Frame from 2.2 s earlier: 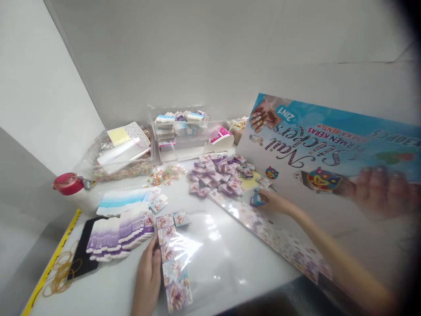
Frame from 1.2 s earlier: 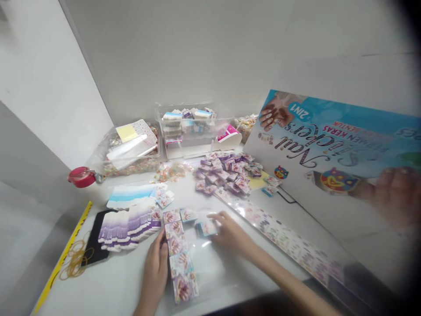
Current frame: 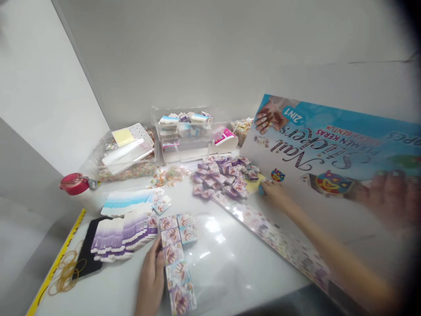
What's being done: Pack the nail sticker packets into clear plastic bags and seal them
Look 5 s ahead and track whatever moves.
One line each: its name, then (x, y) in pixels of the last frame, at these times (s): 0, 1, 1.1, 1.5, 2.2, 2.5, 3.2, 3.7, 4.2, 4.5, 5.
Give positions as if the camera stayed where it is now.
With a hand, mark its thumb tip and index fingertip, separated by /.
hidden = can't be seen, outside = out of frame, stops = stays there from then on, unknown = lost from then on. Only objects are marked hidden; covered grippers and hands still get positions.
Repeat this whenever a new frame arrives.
blue nail sticker packet: (262, 188) (237, 185) (237, 185) (217, 240) (202, 257) (201, 251) (192, 248) stops
right hand: (267, 193)/(261, 189) (236, 188)/(241, 184) (236, 191)/(238, 185) (224, 248)/(221, 244) (206, 272)/(196, 243) (204, 262)/(201, 250) (208, 259)/(208, 254) (229, 193)/(229, 190) (247, 191)/(238, 186) (243, 192)/(239, 187) (240, 202)/(244, 197)

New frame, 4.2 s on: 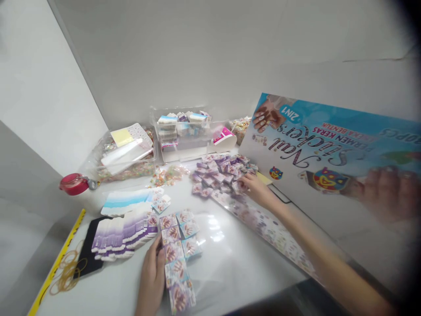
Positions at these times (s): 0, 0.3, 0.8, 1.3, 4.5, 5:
purple nail sticker packet: (237, 186) (238, 186) (238, 192) (232, 222) (198, 269) (198, 269)
blue-edged nail sticker packet: hidden hidden hidden hidden (249, 166) (246, 183)
right hand: (245, 190)/(237, 185) (242, 190)/(238, 185) (239, 201)/(243, 196) (238, 226)/(232, 224) (252, 171)/(253, 168) unknown

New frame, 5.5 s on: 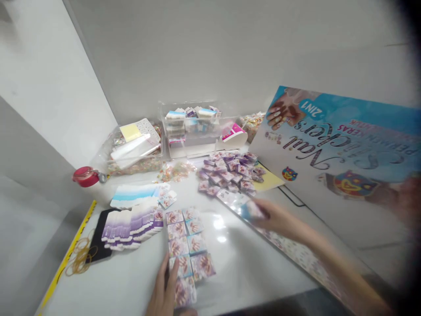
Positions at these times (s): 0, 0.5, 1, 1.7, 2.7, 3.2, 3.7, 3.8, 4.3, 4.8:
clear plastic bag with sticker packets: (201, 253) (202, 238) (197, 237) (193, 241) (190, 244) (190, 247) (190, 248) (189, 248) (189, 252) (191, 254)
blue nail sticker packet: (194, 226) (208, 217) (208, 218) (207, 226) (204, 226) (204, 230) (205, 233) (205, 233) hidden hidden
blue nail sticker packet: (197, 243) (203, 231) (200, 233) (199, 237) (195, 236) (193, 238) (194, 242) (193, 242) (197, 240) (195, 244)
purple nail sticker packet: (202, 266) (196, 247) (187, 242) (184, 245) (183, 245) (182, 245) stops
blue-edged nail sticker packet: (251, 211) (211, 276) (200, 272) (191, 275) (185, 273) (177, 271) (171, 267) (170, 261) (171, 259) (168, 254)
left hand: (185, 305)/(179, 264) (173, 269)/(177, 244) (184, 283)/(186, 284) (177, 286)/(179, 288) (179, 285)/(175, 267) (170, 277)/(173, 269) (166, 290)/(175, 280) (169, 293)/(174, 280) (171, 277)/(172, 259) (176, 262)/(166, 237)
right hand: (255, 221)/(253, 217) (220, 286)/(201, 269) (210, 286)/(198, 264) (196, 292)/(187, 263) (189, 290)/(185, 272) (185, 285)/(178, 273) (179, 282)/(170, 270) (178, 280)/(169, 266) (212, 250)/(202, 236) (212, 247)/(202, 231)

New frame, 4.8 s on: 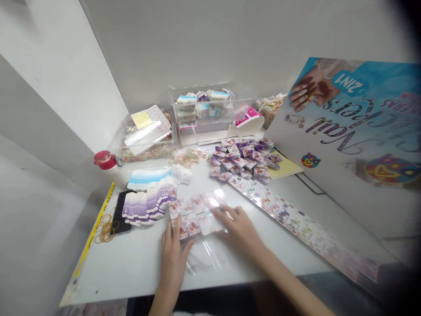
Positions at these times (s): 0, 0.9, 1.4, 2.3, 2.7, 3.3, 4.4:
clear plastic bag with sticker packets: (203, 231) (206, 238) (206, 239) (203, 236) (203, 234) (204, 230) (204, 230)
blue nail sticker packet: (207, 223) (209, 236) (207, 229) (203, 223) stops
purple nail sticker packet: (193, 226) (196, 237) (193, 233) (190, 225) stops
left hand: (189, 237)/(180, 215) (207, 259)/(200, 223) (195, 241)/(197, 221) (181, 235)/(171, 215) (179, 241)/(164, 220) (168, 254)/(172, 257) (172, 252)/(173, 261)
right hand: (223, 226)/(214, 211) (226, 242)/(217, 228) (237, 233)/(222, 223) (235, 229)/(223, 224) (242, 236)/(226, 219) (170, 270)/(163, 263) (181, 269)/(172, 269)

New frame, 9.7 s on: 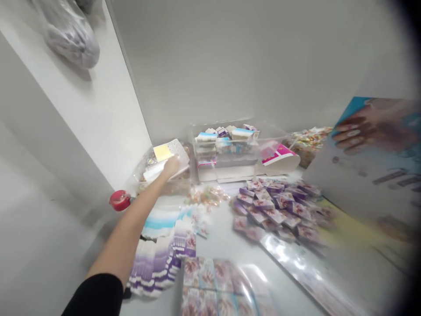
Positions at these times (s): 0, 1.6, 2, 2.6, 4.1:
yellow sheet of label stickers: (170, 153) hidden (168, 146) (217, 253) outside

